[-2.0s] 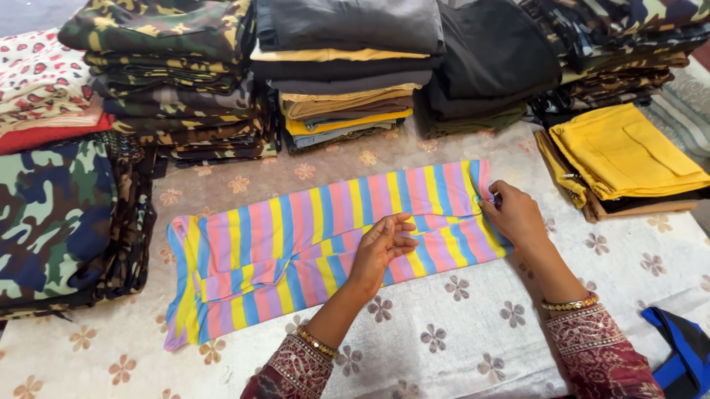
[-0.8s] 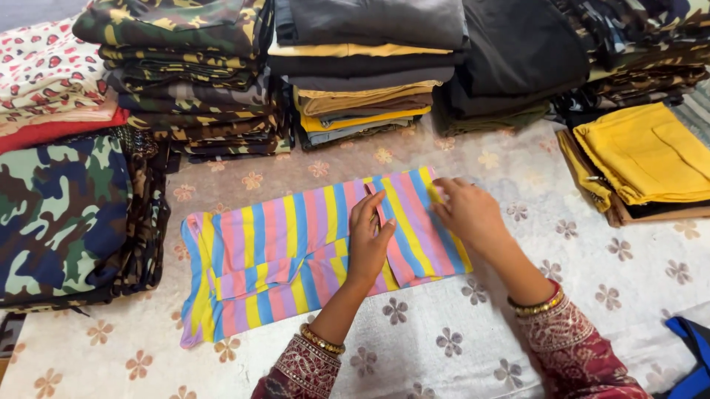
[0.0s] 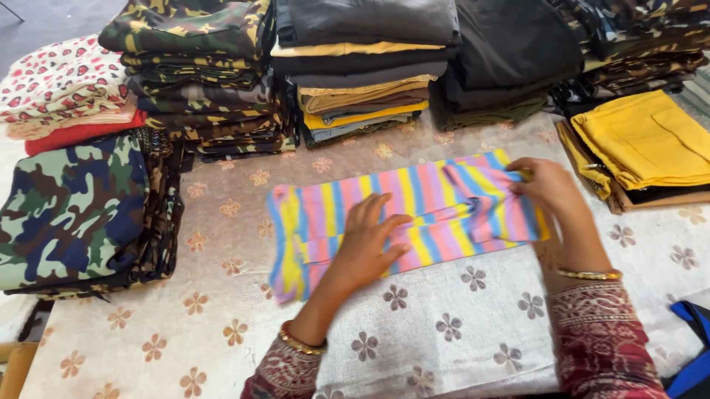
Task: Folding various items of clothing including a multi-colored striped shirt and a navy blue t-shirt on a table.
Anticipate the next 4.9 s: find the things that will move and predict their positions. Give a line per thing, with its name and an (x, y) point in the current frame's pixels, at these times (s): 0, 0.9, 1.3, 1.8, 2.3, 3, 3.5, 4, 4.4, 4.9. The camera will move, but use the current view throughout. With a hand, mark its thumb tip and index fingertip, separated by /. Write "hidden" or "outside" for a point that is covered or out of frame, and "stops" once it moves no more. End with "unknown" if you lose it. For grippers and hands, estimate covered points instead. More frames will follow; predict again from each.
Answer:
multi-colored striped shirt: (408, 222) (412, 226) (420, 218) (418, 218) (419, 220) (420, 220) (421, 215) (399, 219) (403, 216) (402, 224)
left hand: (404, 248)/(405, 219) (290, 198)/(295, 191) (290, 200)/(298, 202) (298, 200)/(287, 188) (297, 194)/(287, 184) (296, 192)/(288, 196) (417, 231)/(421, 220) (468, 162)/(459, 142) (460, 162)/(465, 144) (540, 249)/(545, 237)
right hand: (508, 191)/(507, 169) (479, 189)/(480, 167) (391, 247)/(381, 233) (386, 259)/(376, 250) (384, 262)/(373, 252) (389, 256)/(381, 244) (537, 190)/(536, 182) (496, 240)/(486, 221) (501, 227)/(500, 215) (540, 191)/(539, 181)

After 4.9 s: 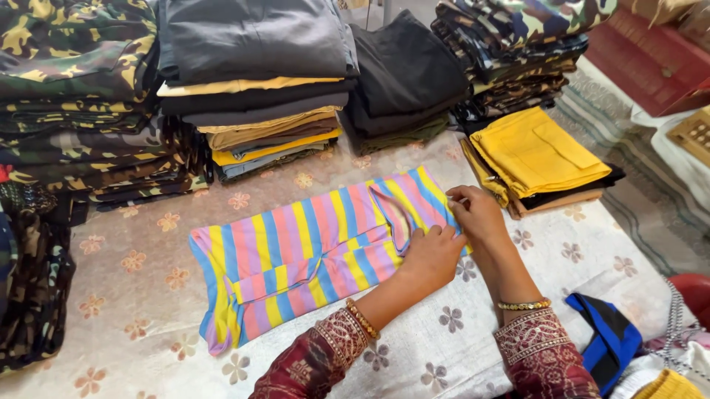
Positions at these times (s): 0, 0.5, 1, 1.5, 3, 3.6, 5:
multi-colored striped shirt: (327, 253) (325, 249) (322, 256) (319, 255) (311, 265) (268, 270) (266, 265)
left hand: (455, 259)/(458, 247) (415, 225)/(410, 227) (380, 204)/(383, 192) (382, 206)/(386, 205) (367, 181)/(369, 170) (220, 217)/(229, 215) (193, 253)/(216, 241)
right hand: (451, 202)/(449, 193) (424, 188)/(425, 171) (407, 195)/(409, 184) (406, 273)/(402, 256) (396, 277)/(382, 251) (241, 343)/(230, 333) (232, 331)/(217, 325)

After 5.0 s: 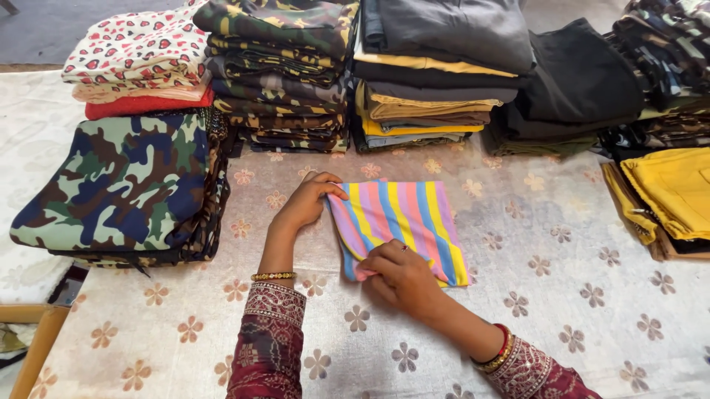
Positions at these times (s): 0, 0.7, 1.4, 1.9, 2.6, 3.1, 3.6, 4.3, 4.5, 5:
multi-colored striped shirt: (397, 229) (432, 236) (443, 235) (442, 233) stops
left hand: (322, 202)/(345, 197) (359, 212)/(370, 201) (401, 178)/(394, 163) (392, 173)/(385, 152) (395, 201)/(383, 164) (397, 200)/(393, 180) (403, 199)/(394, 177) (396, 215)/(392, 181) (387, 218)/(386, 185) (383, 209)/(376, 180)
right hand: (372, 277)/(364, 268) (519, 247)/(513, 239) (490, 182)/(491, 172) (495, 181)/(499, 166) (390, 177)/(395, 155) (415, 166)/(416, 160) (418, 167)/(418, 158) (486, 176)/(493, 162) (490, 186)/(494, 174) (484, 205)/(493, 185)

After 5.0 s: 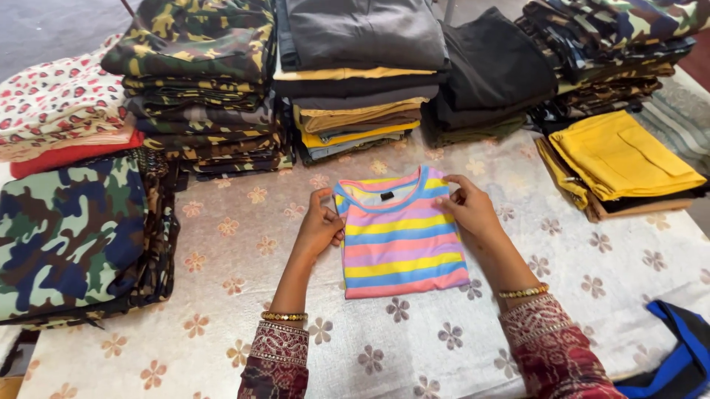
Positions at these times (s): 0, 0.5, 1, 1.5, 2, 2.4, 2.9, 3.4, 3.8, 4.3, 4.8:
multi-colored striped shirt: (399, 235) (402, 232) (407, 231) (404, 230) (401, 240) (404, 239) (408, 239) (406, 245) (406, 244) (418, 242) (420, 240)
left hand: (343, 222)/(332, 194) (350, 257)/(347, 244) (349, 266)/(344, 246) (356, 283)/(351, 244) (328, 204)/(329, 195) (348, 188)/(341, 192) (356, 194)/(346, 181) (360, 190)/(351, 174) (416, 185)/(415, 170) (444, 176)/(437, 172) (440, 170)/(433, 156)
right hand: (440, 201)/(446, 180) (461, 249)/(452, 227) (470, 265)/(459, 244) (470, 274)/(460, 250) (421, 256)/(411, 238) (376, 276)/(371, 265) (379, 274)/(374, 265) (442, 185)/(444, 174) (452, 179)/(448, 172) (448, 175)/(449, 157) (447, 193)/(451, 159)

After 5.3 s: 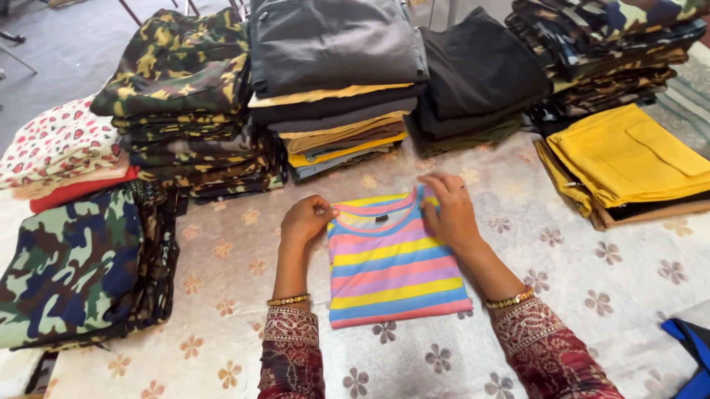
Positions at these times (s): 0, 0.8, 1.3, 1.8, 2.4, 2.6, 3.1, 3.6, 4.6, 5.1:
multi-colored striped shirt: (395, 260) (379, 257) (385, 260) (385, 261) (385, 258) (385, 258) (384, 259) (378, 255) stops
left hand: (336, 212)/(326, 210) (333, 205)/(327, 189) (338, 208)/(327, 203) (337, 207)/(325, 201) (336, 205)/(320, 198) (325, 203)/(312, 192) (318, 238)/(319, 237) (321, 247)/(321, 249) (326, 250)/(318, 241) (312, 239)/(310, 230)
right hand: (422, 204)/(418, 180) (338, 341)/(317, 311) (424, 196)/(425, 184) (415, 197)/(423, 189) (416, 196)/(422, 183) (417, 198)/(421, 175) (400, 209)/(393, 198) (343, 271)/(343, 266) (330, 320)/(319, 305) (325, 326)/(318, 319)

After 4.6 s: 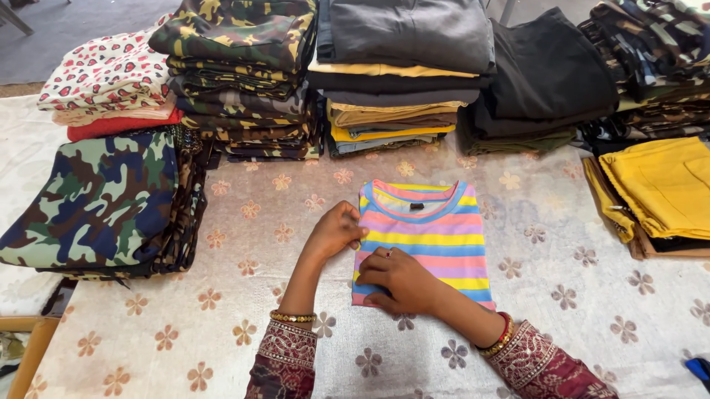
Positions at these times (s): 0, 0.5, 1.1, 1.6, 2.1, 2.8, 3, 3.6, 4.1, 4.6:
multi-colored striped shirt: (423, 244) (423, 245) (424, 240) (424, 243) (424, 244) (430, 221) (438, 195) (446, 257) (383, 258) (384, 258)
left hand: (365, 231)/(358, 220) (354, 217)/(354, 208) (365, 183)/(362, 169) (374, 181)/(374, 164) (377, 186)/(374, 178) (383, 168)/(385, 150) (385, 160)/(389, 139) (342, 243)/(356, 223) (370, 228)/(372, 185) (376, 212)/(374, 198)
right hand: (370, 301)/(361, 285) (365, 306)/(359, 299) (482, 187)/(482, 180) (471, 184)/(476, 173) (465, 186)/(470, 180) (493, 171)/(492, 162) (520, 158)/(522, 153) (558, 200)/(559, 186) (395, 200)/(390, 185) (392, 222)/(391, 198)

